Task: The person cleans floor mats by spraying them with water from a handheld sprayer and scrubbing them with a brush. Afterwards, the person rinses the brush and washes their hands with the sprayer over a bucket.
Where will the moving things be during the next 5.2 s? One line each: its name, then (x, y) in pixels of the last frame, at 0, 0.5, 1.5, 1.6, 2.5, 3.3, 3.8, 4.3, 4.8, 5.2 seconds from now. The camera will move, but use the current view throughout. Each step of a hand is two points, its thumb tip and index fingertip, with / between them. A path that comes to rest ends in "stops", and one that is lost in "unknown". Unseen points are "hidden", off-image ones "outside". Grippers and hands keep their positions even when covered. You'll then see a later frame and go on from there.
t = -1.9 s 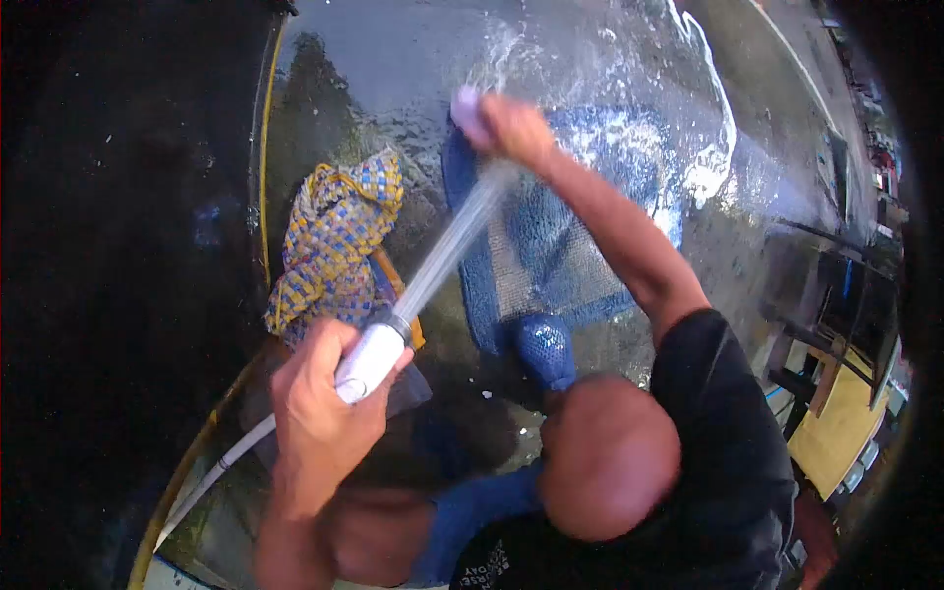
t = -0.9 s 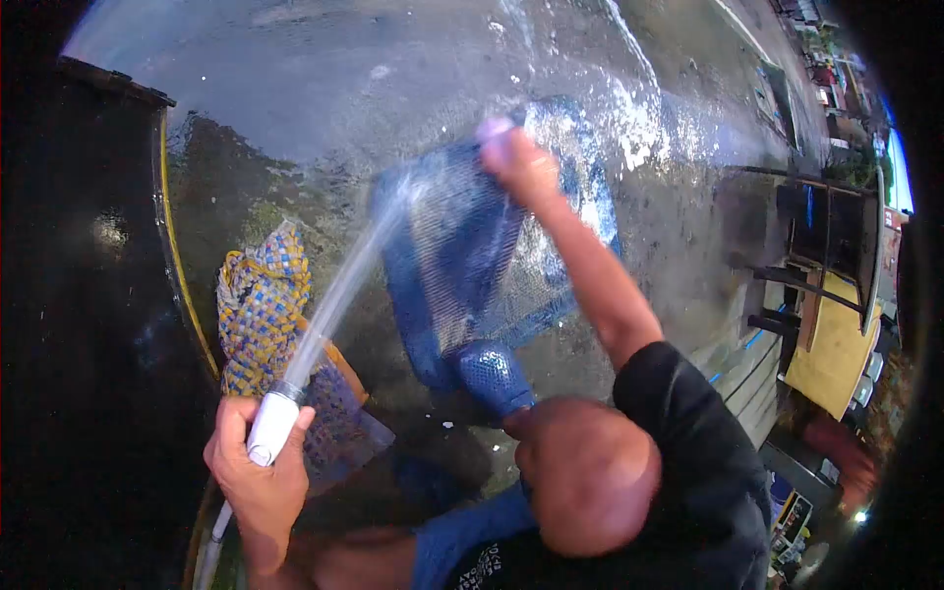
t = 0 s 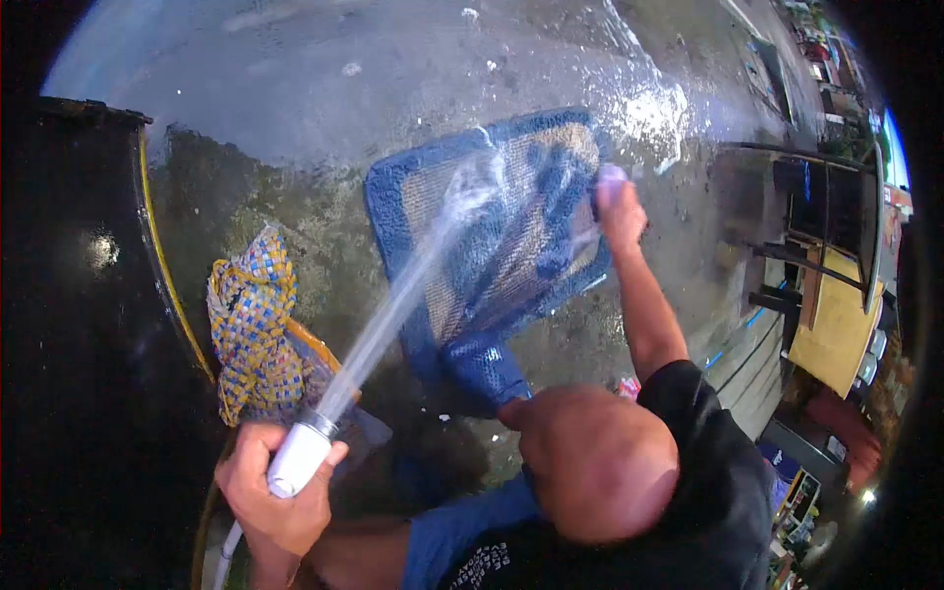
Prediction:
white handheld sprayer: (301, 456) (359, 479) (403, 530) (393, 531) (389, 501) (312, 458) (266, 458) (283, 454) (295, 447) (301, 449)
lilac scrub brush: (611, 184) (593, 218) (605, 257) (606, 258) (519, 260) (631, 161) (608, 137) (468, 163) (550, 138) (646, 162)
left hand: (336, 448)/(291, 455) (392, 471)/(349, 479) (433, 516)/(397, 531) (425, 517)/(392, 530) (414, 492)/(382, 502) (346, 447)/(306, 461) (293, 441)/(264, 449) (311, 446)/(280, 454) (321, 434)/(285, 449) (335, 437)/(295, 449)
right hand: (590, 195)/(605, 197) (581, 223)/(594, 226) (589, 258)/(617, 257) (589, 255)/(622, 252) (521, 270)/(533, 255) (615, 155)/(621, 164) (592, 148)/(599, 152) (492, 171)/(500, 163) (545, 153)/(549, 148) (620, 153)/(627, 159)

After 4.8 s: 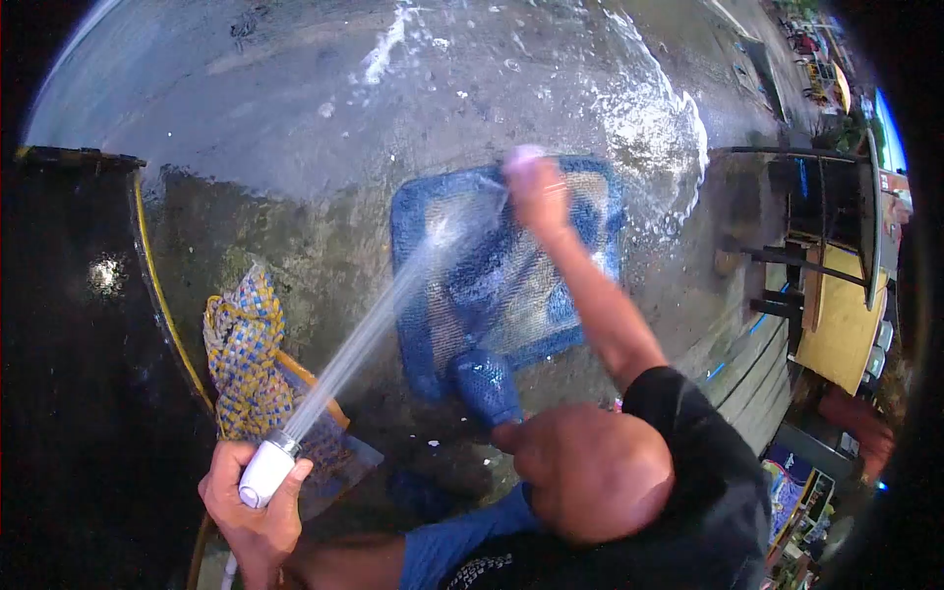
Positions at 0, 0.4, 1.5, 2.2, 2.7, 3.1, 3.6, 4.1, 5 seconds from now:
white handheld sprayer: (268, 471) (274, 473) (319, 481) (399, 522) (426, 529) (434, 521) (460, 566) (399, 498) (364, 489)
lilac scrub brush: (524, 165) (627, 179) (549, 312) (598, 345) (572, 324) (524, 351) (564, 327) (566, 321) (609, 253)
left hand: (291, 461)/(259, 472) (305, 463)/(269, 472) (344, 476)/(313, 484) (424, 527)/(393, 525) (445, 527)/(425, 531) (457, 512)/(438, 521) (485, 542)/(459, 563) (425, 481)/(402, 501) (394, 469)/(365, 487)
right hand: (518, 181)/(523, 175) (600, 173)/(608, 179) (552, 319)/(565, 315) (588, 356)/(603, 348) (558, 329)/(570, 326) (514, 359)/(528, 353) (555, 334)/(566, 330) (562, 329)/(568, 323) (597, 255)/(601, 257)

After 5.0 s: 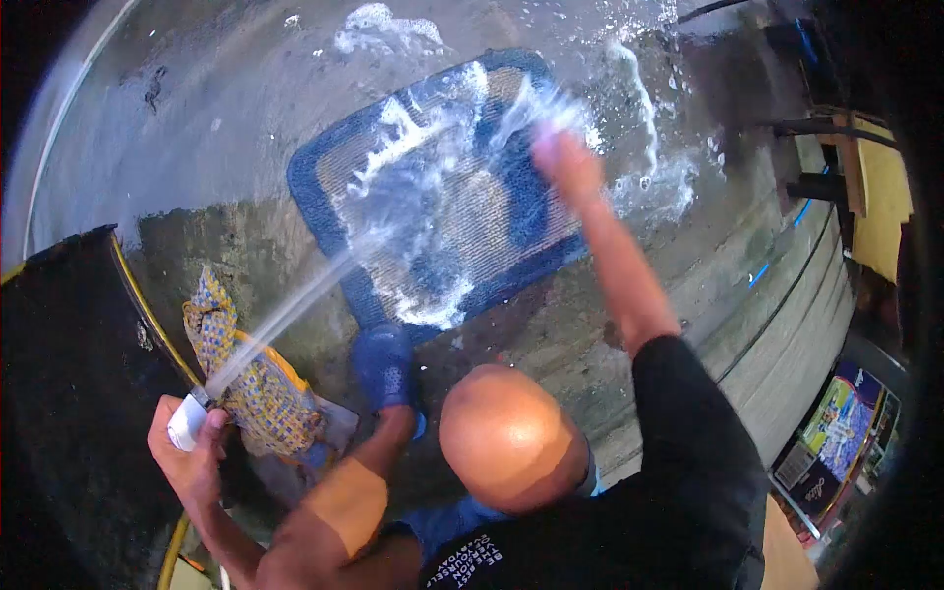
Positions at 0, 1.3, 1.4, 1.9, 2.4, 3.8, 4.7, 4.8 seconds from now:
white handheld sprayer: (189, 420) (161, 428) (157, 436) (173, 443) (203, 453) (177, 474) (240, 482) (248, 478)
lilac scrub brush: (547, 145) (384, 127) (486, 69) (554, 145) (625, 197) (584, 120) (553, 218) (556, 220)
left hand: (216, 407)/(197, 421) (184, 411)/(166, 426) (180, 418)/(164, 432) (197, 429)/(179, 440) (233, 439)/(211, 451) (193, 472)/(179, 472) (270, 475)/(255, 480) (279, 473)/(263, 481)
right hand: (528, 152)/(541, 153) (385, 142)/(399, 131) (466, 75)/(489, 76) (529, 160)/(548, 160) (601, 198)/(613, 201) (570, 124)/(590, 131) (545, 223)/(565, 220) (545, 223)/(564, 221)

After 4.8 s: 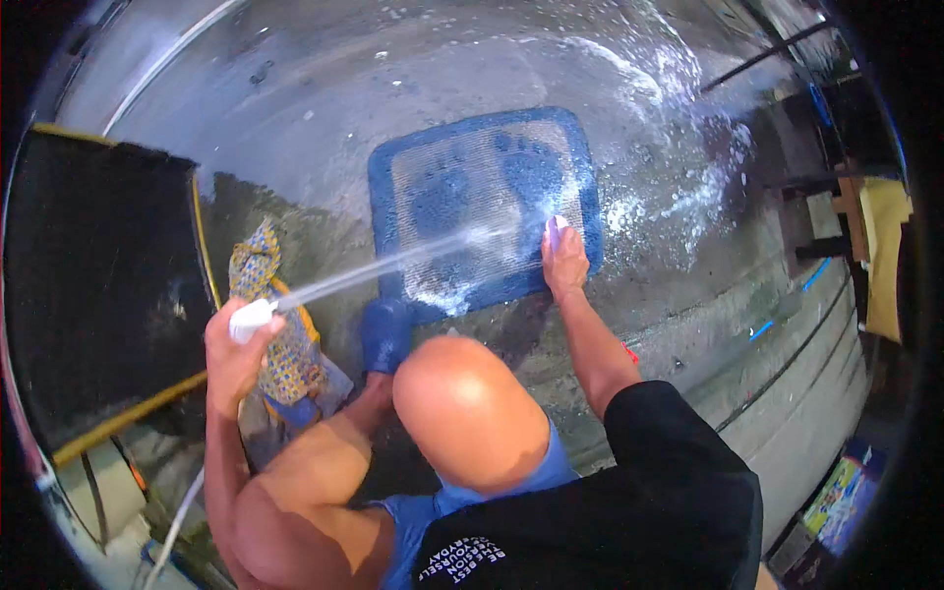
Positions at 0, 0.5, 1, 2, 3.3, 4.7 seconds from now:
white handheld sprayer: (252, 317) (288, 343) (264, 356) (254, 362) (179, 377) (182, 368)
lilac scrub brush: (556, 233) (408, 275) (395, 200) (423, 179) (445, 193) (495, 215)
blue footprint floor mat: (484, 209) (484, 209) (484, 209) (477, 219) (410, 195) (380, 201)
left hand: (279, 322)/(261, 328) (304, 348)/(285, 353) (282, 357)/(263, 361) (272, 363)/(251, 365) (197, 365)/(187, 378) (203, 358)/(188, 371)
right hand: (547, 234)/(563, 236) (411, 286)/(413, 270) (382, 229)/(392, 220) (409, 167)/(415, 152) (435, 184)/(461, 155) (494, 194)/(485, 184)

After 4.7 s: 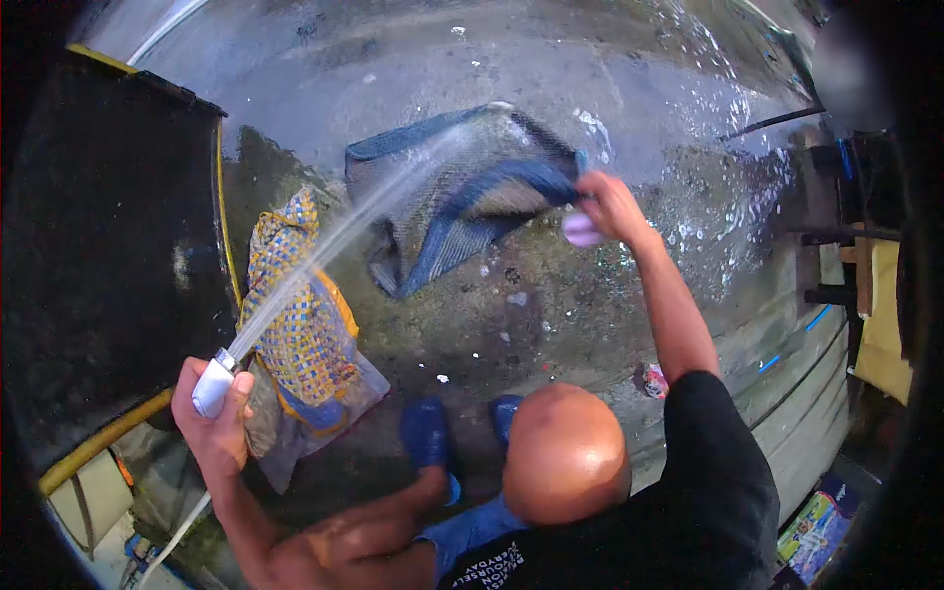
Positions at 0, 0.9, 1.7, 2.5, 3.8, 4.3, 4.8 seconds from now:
white handheld sprayer: (214, 383) (210, 388) (216, 400) (236, 389) (299, 301) (272, 303) (272, 293)
lilac scrub brush: (581, 227) (585, 142) (418, 261) (572, 289) (371, 268) (365, 240) (419, 174)
blue footprint floor mat: (454, 189) (481, 201) (478, 193) (475, 204) (489, 219) stops
left hand: (245, 371)/(222, 387) (239, 375)/(220, 388) (242, 387)/(226, 399) (273, 383)/(248, 394) (321, 303)/(295, 307) (291, 298)/(268, 304) (295, 287)/(269, 292)
right hand: (583, 205)/(575, 193) (582, 120)/(595, 118) (376, 269)/(377, 265) (570, 263)/(569, 257) (380, 273)/(371, 257) (373, 220)/(364, 210) (424, 180)/(431, 172)

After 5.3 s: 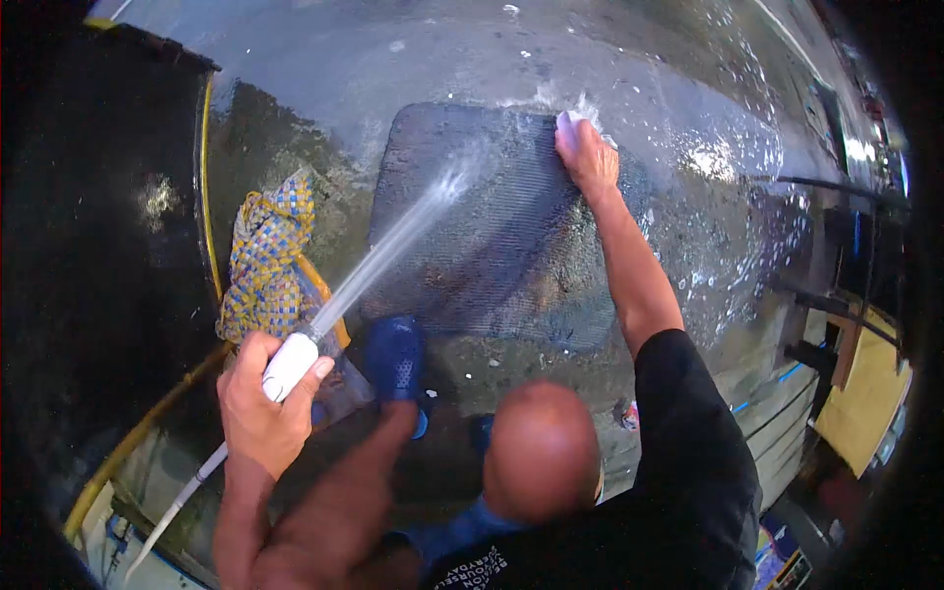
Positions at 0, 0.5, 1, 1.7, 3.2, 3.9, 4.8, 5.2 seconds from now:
white handheld sprayer: (291, 364) (268, 366) (276, 367) (268, 377) (326, 390) (278, 390) (262, 396) (260, 397)
lilac scrub brush: (568, 133) (610, 176) (544, 190) (653, 191) (504, 265) (564, 146) (410, 170) (363, 206)
left hand: (323, 363)/(289, 361) (300, 361)/(270, 368) (312, 361)/(277, 373) (308, 369)/(274, 382) (355, 392)/(325, 394) (309, 382)/(278, 391) (289, 383)/(264, 398) (285, 386)/(262, 399)
right hand: (550, 143)/(565, 140) (593, 182)/(607, 184) (556, 199)/(558, 195) (631, 189)/(642, 193) (512, 270)/(528, 265) (553, 149)/(567, 146) (428, 159)/(432, 147) (370, 206)/(371, 196)

